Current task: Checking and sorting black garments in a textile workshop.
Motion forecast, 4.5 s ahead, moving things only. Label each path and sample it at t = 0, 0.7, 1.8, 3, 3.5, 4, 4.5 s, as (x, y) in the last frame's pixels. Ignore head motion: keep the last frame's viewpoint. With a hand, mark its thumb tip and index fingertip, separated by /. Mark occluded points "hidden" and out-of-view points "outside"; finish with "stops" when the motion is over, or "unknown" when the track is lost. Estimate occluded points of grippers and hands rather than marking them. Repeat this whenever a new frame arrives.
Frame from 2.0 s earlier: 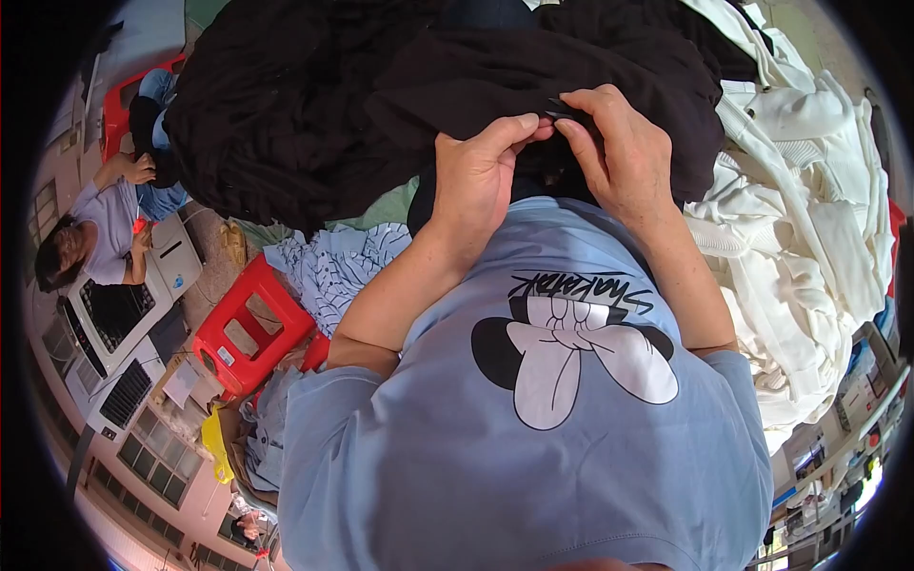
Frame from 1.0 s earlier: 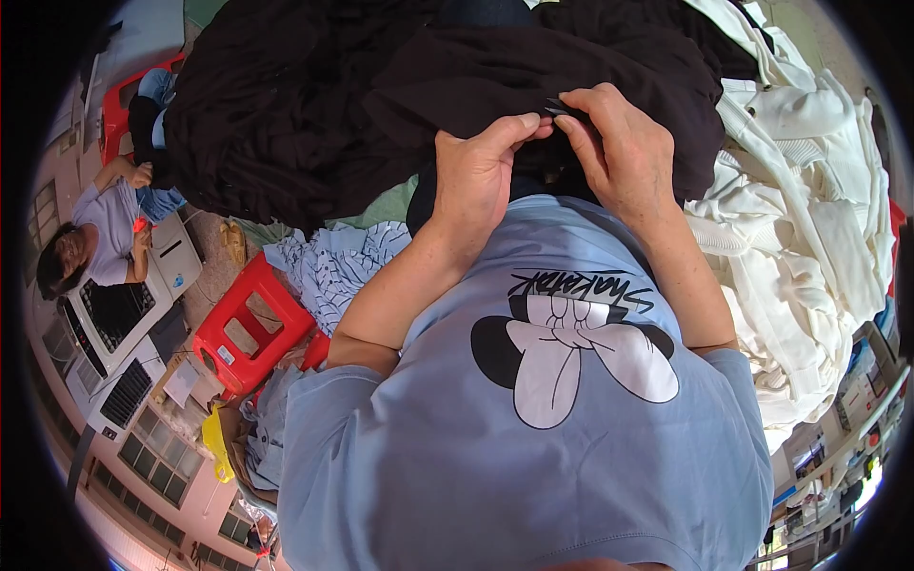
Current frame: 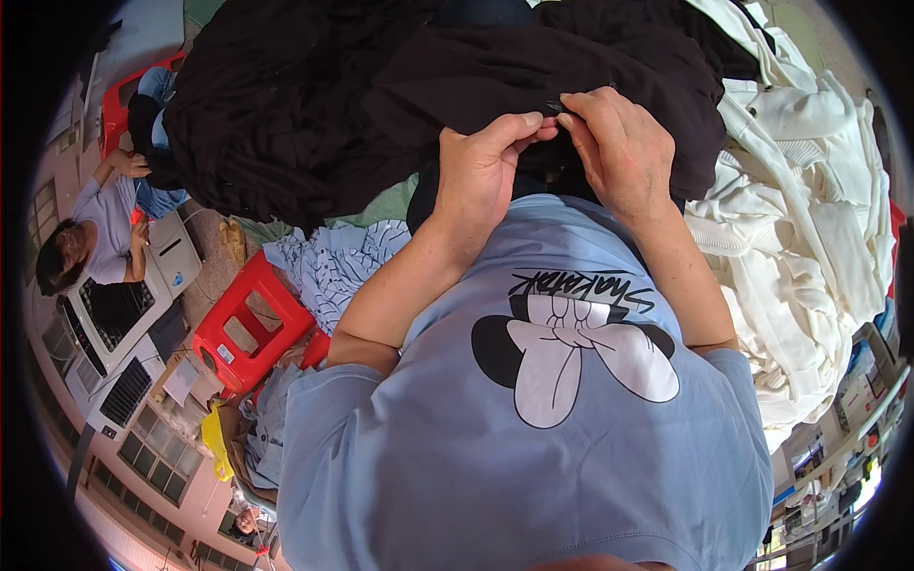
right hand: (564, 118)/(573, 105) (565, 119)/(573, 106) (574, 118)/(581, 106) (565, 112)/(570, 86) (566, 122)/(573, 103) (566, 121)/(571, 109) (568, 112)/(573, 93)

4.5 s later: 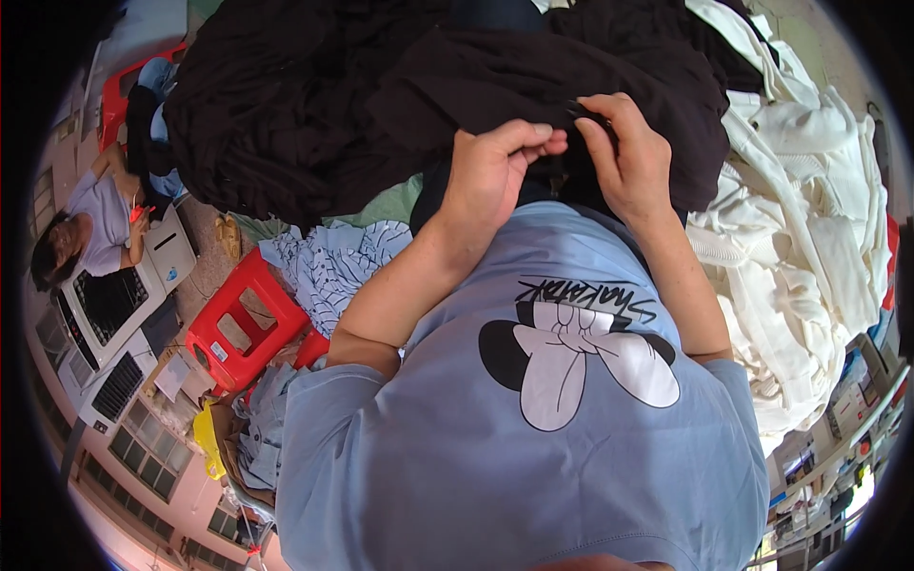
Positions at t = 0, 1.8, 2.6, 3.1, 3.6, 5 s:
small black thread snips: (586, 111) (645, 95) (671, 106) (744, 134) (862, 216) (795, 144)
black garment: (528, 86) (95, 199) hidden hidden hidden hidden
black buttoned garment: hidden (618, 63) (617, 73) (514, 57) (443, 201) (460, 100)
right hand: (581, 122)/(588, 104) (634, 93)/(630, 83) (657, 120)/(674, 94) (741, 124)/(745, 118) (857, 194)/(858, 186) (789, 151)/(788, 137)

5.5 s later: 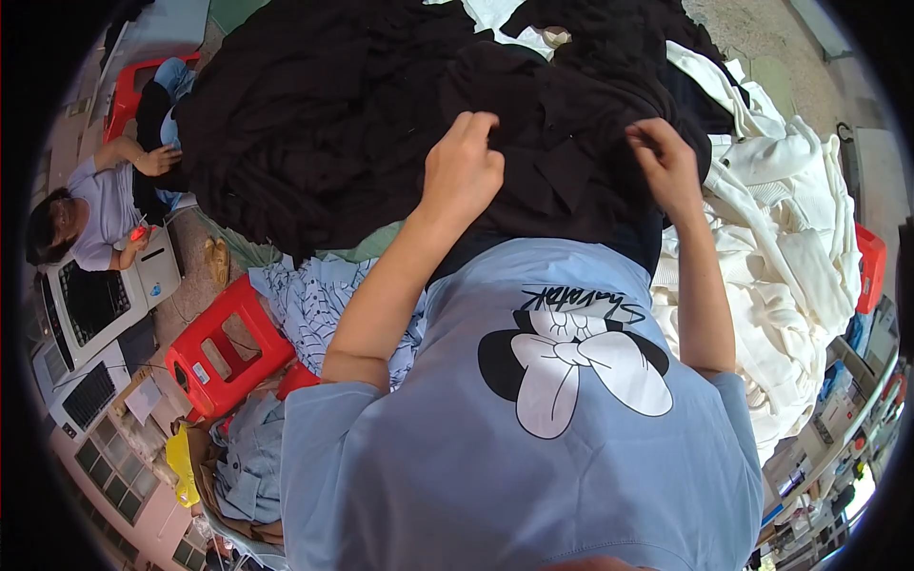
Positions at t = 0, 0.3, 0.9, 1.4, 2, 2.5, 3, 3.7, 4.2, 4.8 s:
small black thread snips: (638, 138) (574, 75) (625, 112) (584, 162) (532, 160) (530, 179) (524, 184) (517, 186) (557, 165) (596, 109)
black buttoned garment: (536, 143) (497, 143) (506, 139) (484, 147) (478, 130) (490, 135) stops
left hand: (490, 155)/(492, 125) (358, 193)/(354, 163) (451, 213)/(426, 212) (438, 232)/(446, 207) (496, 193)/(487, 171) (506, 194)/(497, 179) (506, 192)/(508, 186) (509, 194)/(509, 186) (518, 206)/(511, 191) (393, 171)/(387, 173)
right hand: (634, 143)/(634, 131) (563, 82)/(567, 70) (600, 109)/(607, 106) (576, 164)/(566, 152) (530, 173)/(534, 154) (535, 188)/(539, 176) (533, 195)/(536, 178) (530, 195)/(530, 182) (550, 173)/(523, 150) (574, 112)/(580, 101)

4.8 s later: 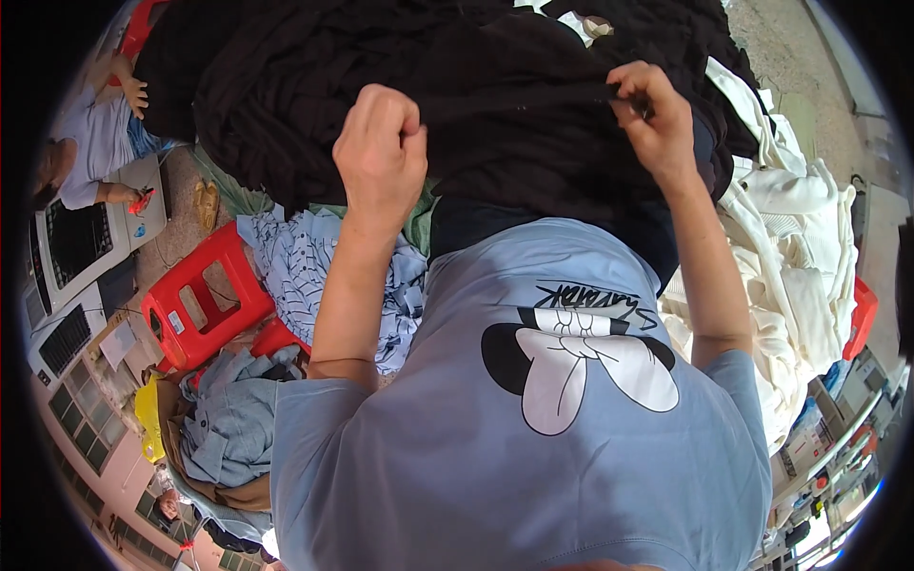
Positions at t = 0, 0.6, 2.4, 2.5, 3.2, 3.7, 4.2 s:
small black thread snips: (637, 103) (613, 139) (610, 121) (576, 135) (574, 136) (584, 134) (579, 139)
left hand: (413, 127)/(407, 127) (563, 131)/(580, 138) (525, 135)/(535, 140) (525, 135)/(535, 136) (530, 138)/(544, 136) (530, 138)/(541, 138) (535, 141)/(544, 144)
right hand: (614, 101)/(623, 91) (604, 127)/(614, 118) (604, 129)/(609, 108) (577, 148)/(585, 123) (579, 150)/(586, 131) (586, 150)/(592, 133) (584, 152)/(591, 137)

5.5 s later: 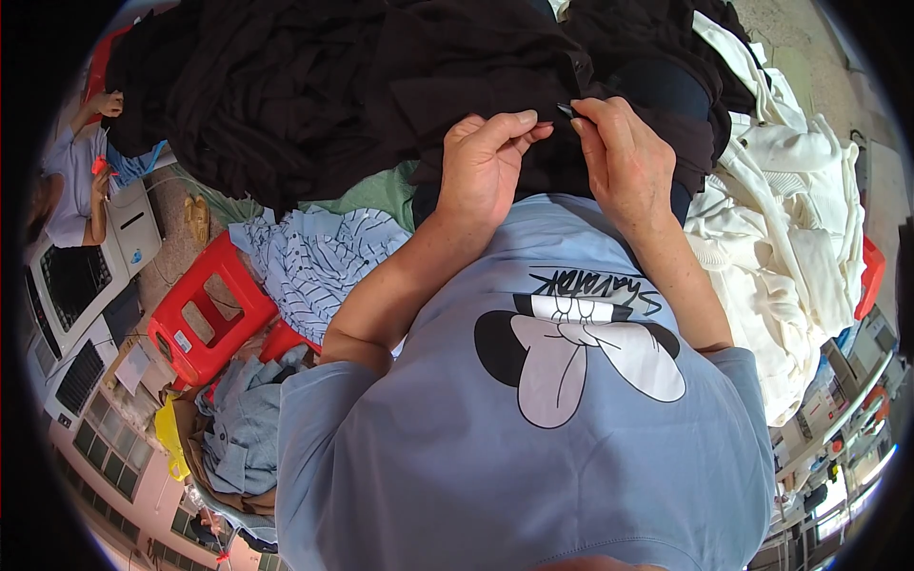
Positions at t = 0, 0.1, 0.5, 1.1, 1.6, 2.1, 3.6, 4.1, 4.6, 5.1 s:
small black thread snips: (570, 111) (564, 111) (572, 109) (590, 102) (595, 103) (570, 114) (555, 121) stops
right hand: (578, 125)/(584, 114) (576, 125)/(580, 112) (580, 122)/(585, 111) (575, 109)/(588, 91) (584, 111)/(590, 89) (568, 124)/(577, 106) (561, 133)/(563, 108) stops

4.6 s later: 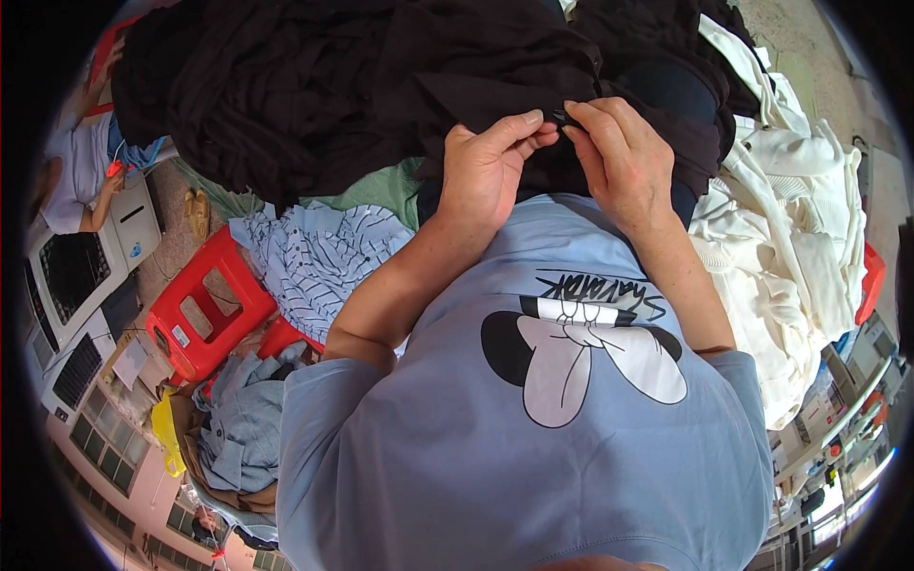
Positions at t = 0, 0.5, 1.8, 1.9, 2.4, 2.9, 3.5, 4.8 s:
small black thread snips: (563, 117) (563, 116) (562, 112) (562, 113) (561, 116) (548, 47) (609, 210) (638, 111)
black buttoned garment: (497, 80) (497, 79) hidden hidden (497, 74) (478, 69) (473, 98) (74, 140)
right hand: (573, 130)/(575, 110) (574, 132)/(576, 109) (572, 128)/(574, 105) (573, 129)/(573, 104) (576, 132)/(572, 108) (534, 57)/(526, 34) (607, 220)/(576, 214) (624, 116)/(618, 109)

